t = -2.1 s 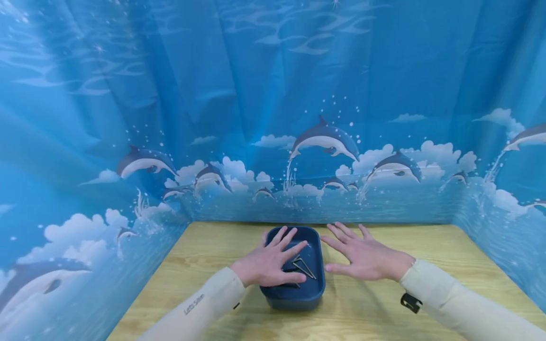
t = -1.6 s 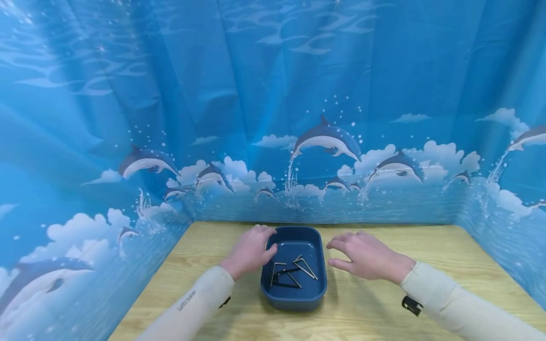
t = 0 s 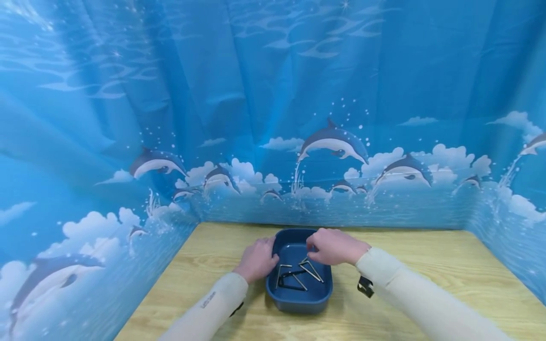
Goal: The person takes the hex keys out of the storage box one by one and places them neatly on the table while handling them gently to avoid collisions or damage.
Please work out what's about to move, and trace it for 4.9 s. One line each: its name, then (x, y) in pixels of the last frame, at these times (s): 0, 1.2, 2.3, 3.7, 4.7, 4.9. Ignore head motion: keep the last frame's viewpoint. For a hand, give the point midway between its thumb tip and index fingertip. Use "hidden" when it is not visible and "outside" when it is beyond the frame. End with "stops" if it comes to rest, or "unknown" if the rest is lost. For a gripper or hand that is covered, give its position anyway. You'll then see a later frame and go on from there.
silver hex key: (315, 270) (315, 270) hidden (315, 266) (323, 252) (333, 260)
right hand: (307, 257) (306, 259) (305, 260) (307, 253) (328, 253) (335, 253)

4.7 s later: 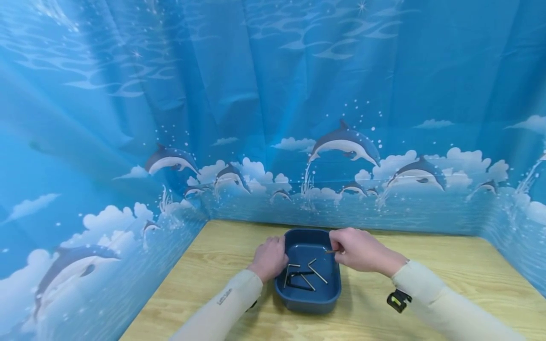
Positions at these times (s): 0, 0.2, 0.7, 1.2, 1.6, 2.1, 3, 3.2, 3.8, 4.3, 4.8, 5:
silver hex key: (333, 253) (342, 261) (353, 266) (358, 273) stops
right hand: (338, 254) (344, 254) (356, 255) (358, 263) (355, 262) (352, 262) (354, 262) (354, 262) (353, 262) (352, 262) (346, 253) (340, 247)

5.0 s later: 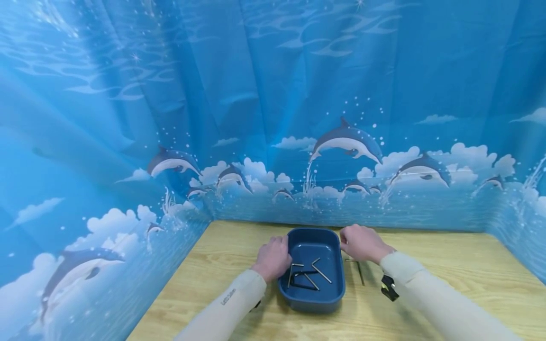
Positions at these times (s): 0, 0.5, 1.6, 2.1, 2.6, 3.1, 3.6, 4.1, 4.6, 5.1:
silver hex key: (320, 272) (320, 272) (320, 272) (322, 272) (321, 273) (323, 271) (329, 268) (319, 266) (325, 262) (349, 260)
right hand: (343, 246) (324, 245) (312, 256) (309, 262) (311, 264) (311, 261) (313, 253) (317, 254) (323, 252) (345, 248)

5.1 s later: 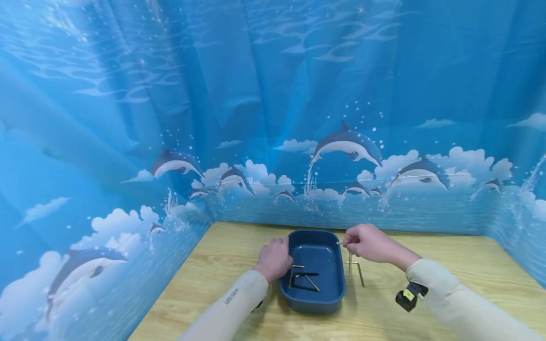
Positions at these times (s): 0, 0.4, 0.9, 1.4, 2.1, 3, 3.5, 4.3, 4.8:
silver hex key: (350, 260) (366, 264) (374, 273) (378, 277) (376, 276) (375, 275) (372, 269) stops
right hand: (346, 249) (362, 255) (370, 266) (371, 266) (370, 263) (369, 262) (357, 250) (317, 260) (299, 270)

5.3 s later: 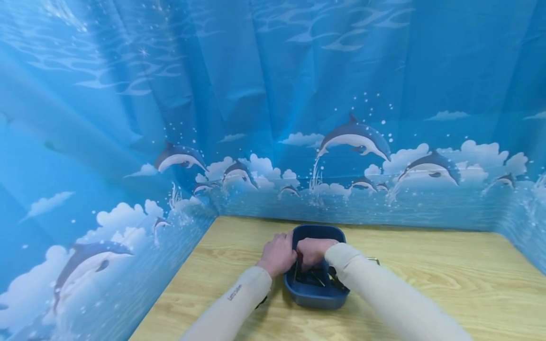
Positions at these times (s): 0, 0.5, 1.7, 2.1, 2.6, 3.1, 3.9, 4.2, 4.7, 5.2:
black hex key: (311, 270) (314, 271) (332, 267) (335, 262) (342, 254) (368, 258) (392, 270) (395, 273) stops
right hand: (301, 270) (306, 270) (319, 259) (325, 254) (339, 246) (364, 248) (389, 263) (392, 265) (393, 269) (391, 265)

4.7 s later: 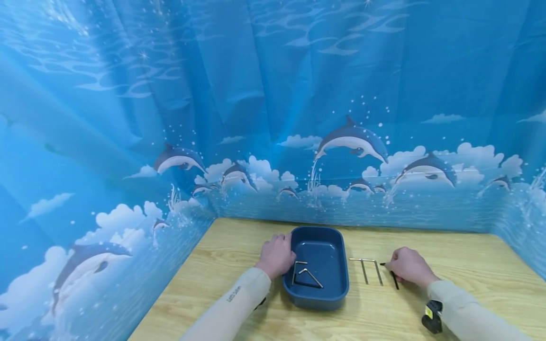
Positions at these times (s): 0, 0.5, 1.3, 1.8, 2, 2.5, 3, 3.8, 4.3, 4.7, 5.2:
right hand: (391, 270) (388, 266) (384, 263) (373, 255) (361, 251) (331, 247) (316, 257) (309, 263) (307, 269) (309, 268) (305, 263)

